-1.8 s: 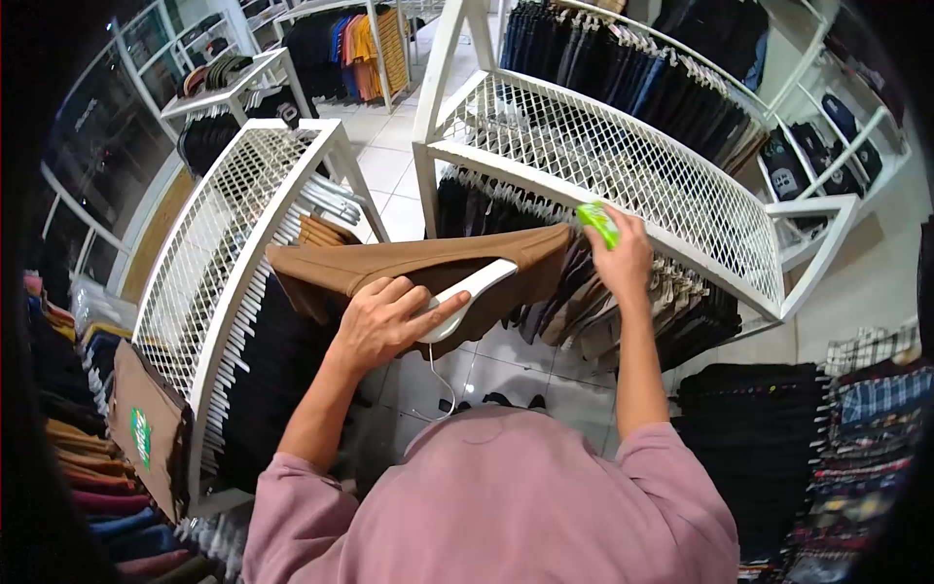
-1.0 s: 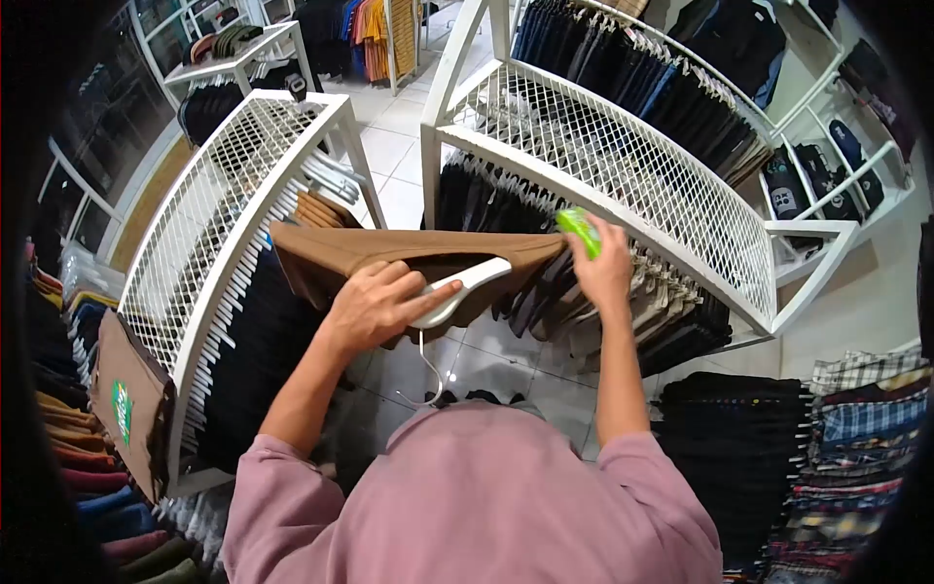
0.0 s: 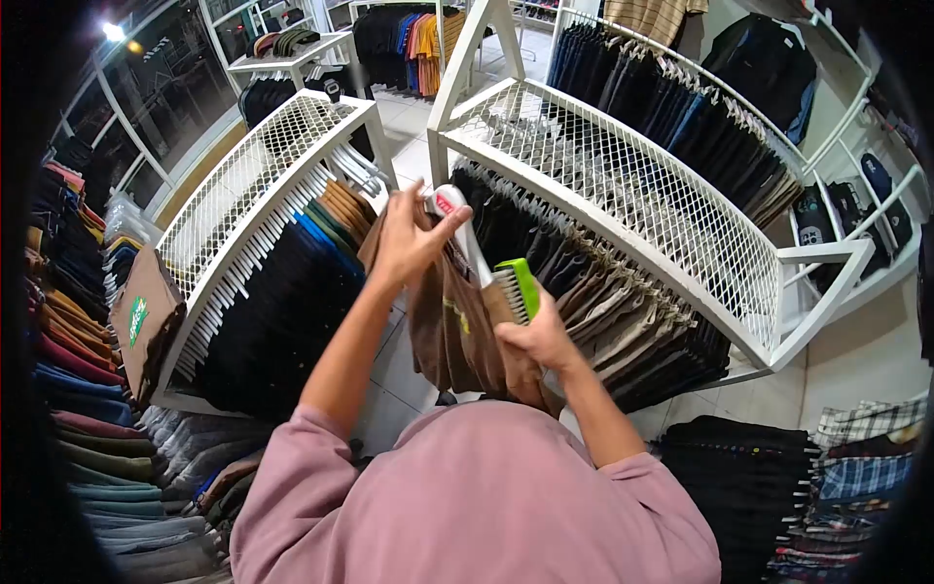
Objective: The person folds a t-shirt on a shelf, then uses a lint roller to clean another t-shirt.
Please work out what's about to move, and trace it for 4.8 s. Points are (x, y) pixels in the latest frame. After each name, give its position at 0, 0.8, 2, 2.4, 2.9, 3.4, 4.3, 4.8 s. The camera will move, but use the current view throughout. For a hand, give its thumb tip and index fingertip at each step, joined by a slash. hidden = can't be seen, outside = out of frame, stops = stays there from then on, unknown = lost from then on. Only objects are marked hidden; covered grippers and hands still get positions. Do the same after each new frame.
brown t-shirt with neon green print: (455, 328) (392, 285) (407, 282) (419, 275) (415, 289) (399, 311) (380, 253) (410, 249)
white hanger with red label: (451, 212) (362, 212) (375, 190) (358, 213) (380, 237) (416, 278) (415, 298) (421, 292)
green lint brush: (518, 289) (439, 214) (514, 199) (561, 203) (515, 211) (485, 214) (499, 218) (560, 212)
left hand: (464, 219)/(413, 183) (356, 203)/(367, 216) (371, 178)/(384, 215) (359, 203)/(374, 213) (393, 252)/(393, 242) (395, 286)/(415, 249) (399, 295)/(420, 268) (405, 289)/(428, 261)
right hand: (494, 327)/(503, 280) (425, 230)/(452, 184) (489, 212)/(542, 171) (535, 207)/(586, 180) (496, 222)/(535, 181) (479, 232)/(487, 186) (497, 231)/(500, 194) (551, 222)/(564, 192)

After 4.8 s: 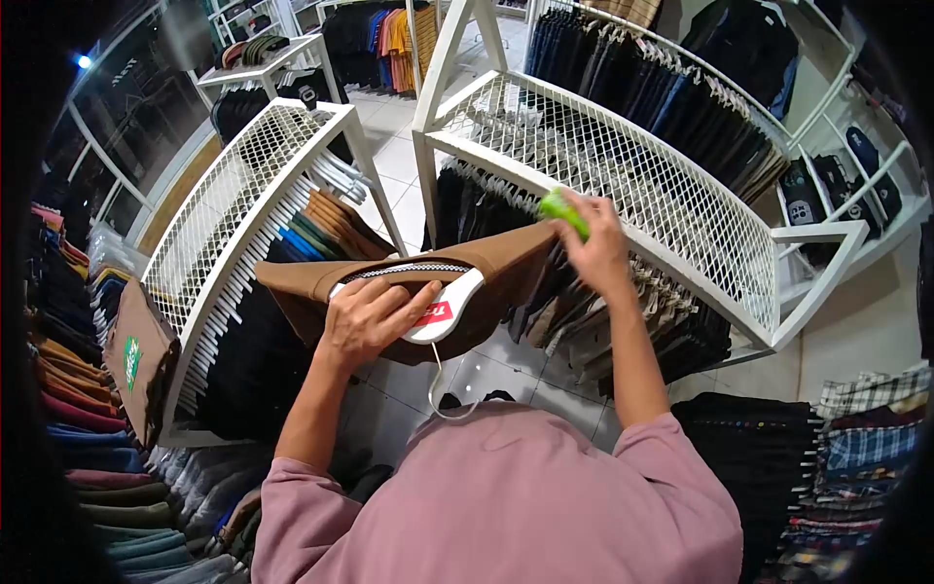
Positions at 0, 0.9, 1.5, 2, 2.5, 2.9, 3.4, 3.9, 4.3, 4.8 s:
brown t-shirt with neon green print: (416, 270) (533, 304) (630, 330) (623, 334) (505, 317) (425, 349) (496, 326) (639, 303) (680, 221) (633, 197)
white hanger with red label: (432, 314) (503, 212) (617, 243) (628, 271) (484, 199) (387, 220) (469, 196) (650, 195) (706, 144) (671, 111)
green lint brush: (563, 213) (655, 264) (751, 314) (758, 285) (765, 296) stops
left hand: (414, 311)/(438, 282) (509, 206)/(503, 230) (639, 242)/(622, 264) (649, 301)/(639, 277) (510, 224)/(459, 182) (396, 257)/(379, 237) (490, 224)/(469, 208) (594, 225)/(563, 206) (629, 137)/(587, 117) (632, 98)/(603, 92)
right hand: (556, 225)/(566, 193) (639, 269)/(679, 260) (754, 313)/(774, 315) (752, 282)/(771, 278) (554, 298)/(560, 292) (475, 295)/(480, 269) (583, 250)/(598, 214) (712, 278)/(723, 271) (757, 234)/(762, 231) (706, 155)/(714, 157)

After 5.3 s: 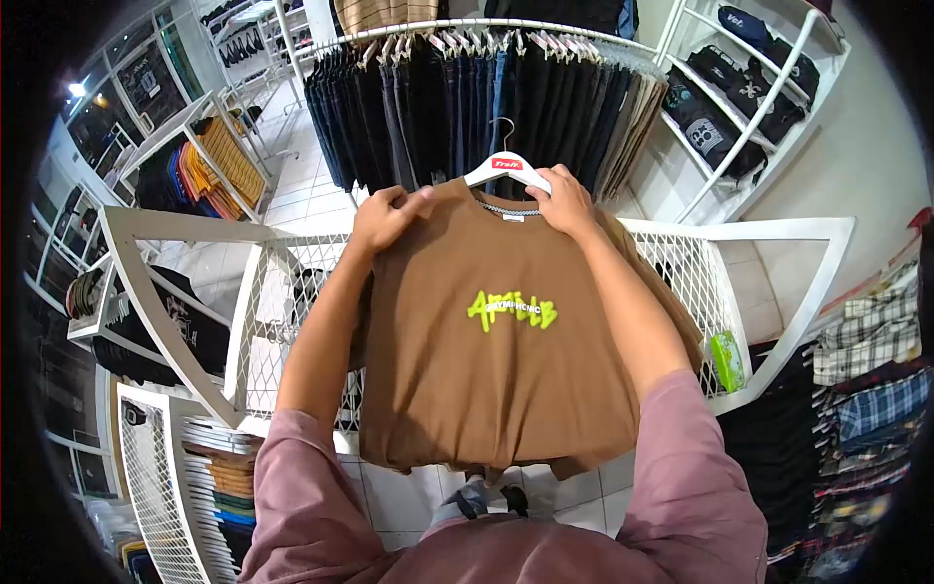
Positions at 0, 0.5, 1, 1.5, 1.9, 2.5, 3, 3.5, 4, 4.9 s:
brown t-shirt with neon green print: (501, 336) (504, 336) (503, 334) (487, 334) (489, 336) (502, 336) (505, 338) (507, 370) (511, 389) (508, 419)
white hanger with red label: (506, 165) (522, 180) (484, 202) (481, 191) (490, 211) (485, 211) hidden hidden hidden hidden
left hand: (428, 192)/(407, 211) (424, 188)/(410, 203) (420, 192)/(404, 203) (417, 192)/(404, 209) (418, 192)/(416, 201) (414, 187)/(408, 199) (416, 330)/(406, 315) (468, 438)/(443, 413) (479, 428)/(444, 421) (473, 497)/(432, 489)
right hand: (529, 188)/(536, 174) (549, 201)/(550, 184) (565, 191)/(563, 188) (490, 176)/(488, 170) (493, 203)/(489, 203) (480, 222)/(482, 235) (636, 276)/(649, 267) (658, 292)/(662, 295) (572, 301)/(587, 300) (619, 424)/(623, 415)

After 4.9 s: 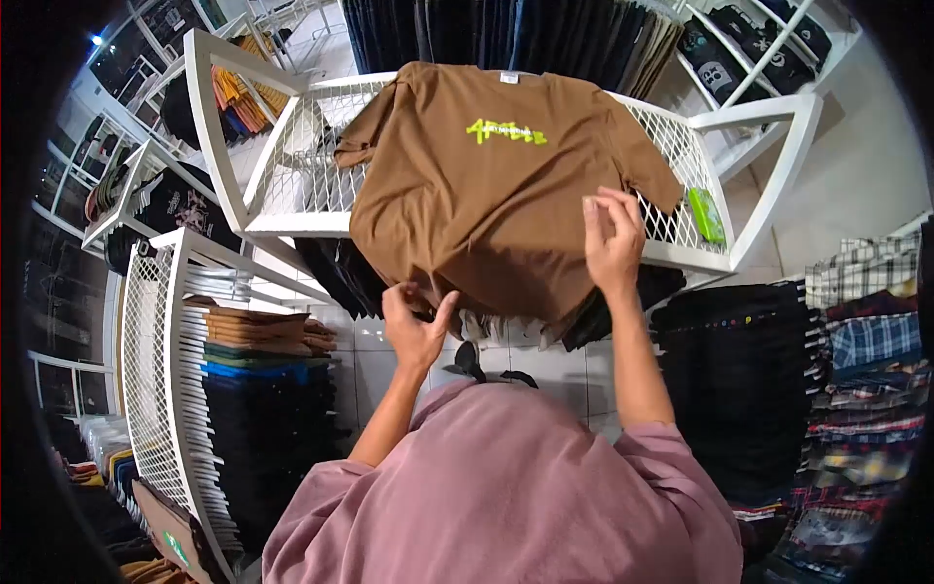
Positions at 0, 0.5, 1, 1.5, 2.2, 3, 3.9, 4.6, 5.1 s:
brown t-shirt with neon green print: (489, 190) (497, 213) (503, 220) (502, 205) (497, 178) stops
white hanger with red label: hidden hidden hidden hidden (449, 248) (510, 275) (295, 373) (231, 318) (214, 310)
left hand: (450, 296)/(412, 287) (447, 348)/(448, 356) (416, 292)/(417, 287) (338, 255)/(342, 221) (416, 256)/(421, 242) (431, 275)/(425, 235) (289, 386)/(291, 374) (254, 339)/(241, 322) (249, 328)/(243, 317)
right hand: (589, 203)/(594, 202) (507, 346)/(515, 311) (592, 321)/(576, 304) (627, 270)/(635, 257) (445, 247)/(473, 264) (555, 430)/(539, 375) (412, 348)/(398, 324) (296, 324)/(291, 313) (255, 314)/(252, 307)

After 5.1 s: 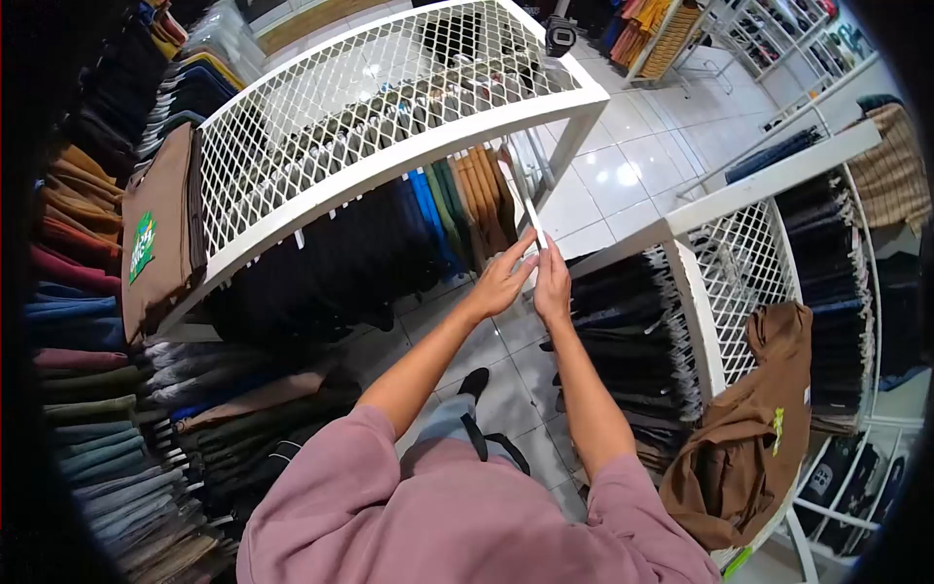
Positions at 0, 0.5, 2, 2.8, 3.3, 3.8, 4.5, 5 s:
brown t-shirt with neon green print: (744, 438) (744, 438) (743, 439) (730, 433) (717, 444) (705, 412) (736, 431) (668, 403)
white hanger with red label: (517, 178) (519, 157) hidden hidden hidden hidden hidden hidden
left hand: (535, 258)/(532, 230) (517, 193)/(517, 183) (736, 448)/(764, 427) (724, 412)/(716, 394) (709, 430)/(708, 418) (788, 337)/(792, 321) (839, 374)/(841, 344) (468, 249)/(462, 196)
right hand: (546, 249)/(543, 232) (530, 186)/(530, 176) (730, 530)/(743, 546) (719, 539)/(719, 544) (708, 553)/(706, 552) (790, 457)/(793, 457) (844, 515)/(836, 513) (841, 534)/(844, 522)

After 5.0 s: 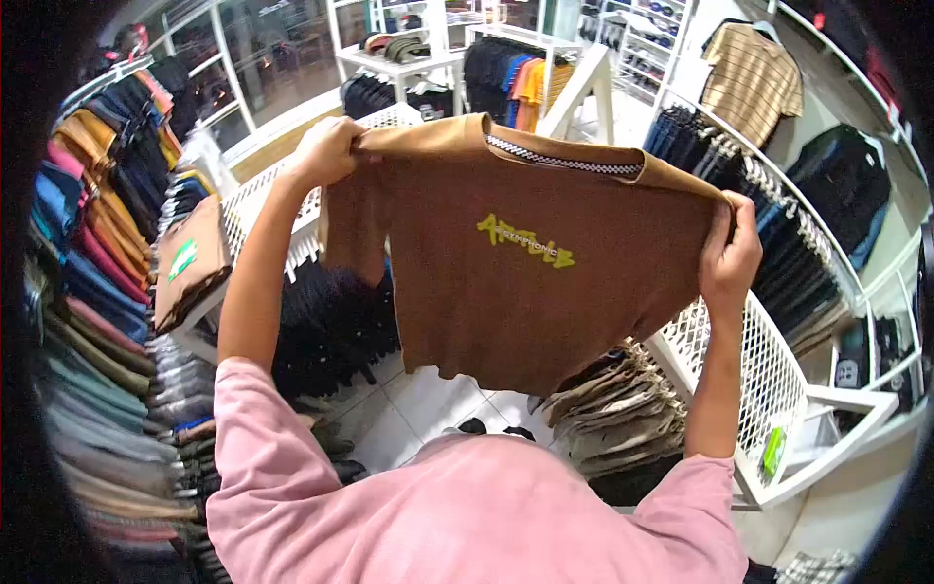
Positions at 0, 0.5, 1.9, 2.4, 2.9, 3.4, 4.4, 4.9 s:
brown t-shirt with neon green print: (525, 255) (492, 269) (496, 219) (465, 202) (560, 261) (674, 301) (658, 334) (654, 333)
left hand: (364, 158)/(360, 144) (397, 99)/(416, 78) (521, 115)/(523, 114) (424, 13)/(430, 12) (513, 49)/(516, 52) (651, 114)/(647, 110) (623, 224)/(606, 232) (625, 224)/(613, 230)
right hand: (724, 202)/(720, 199) (610, 363)/(603, 354) (494, 277)/(501, 266) (541, 344)/(543, 322) (699, 428)/(712, 417) (782, 381)/(791, 395) (710, 409)/(718, 410) (715, 394)/(721, 403)

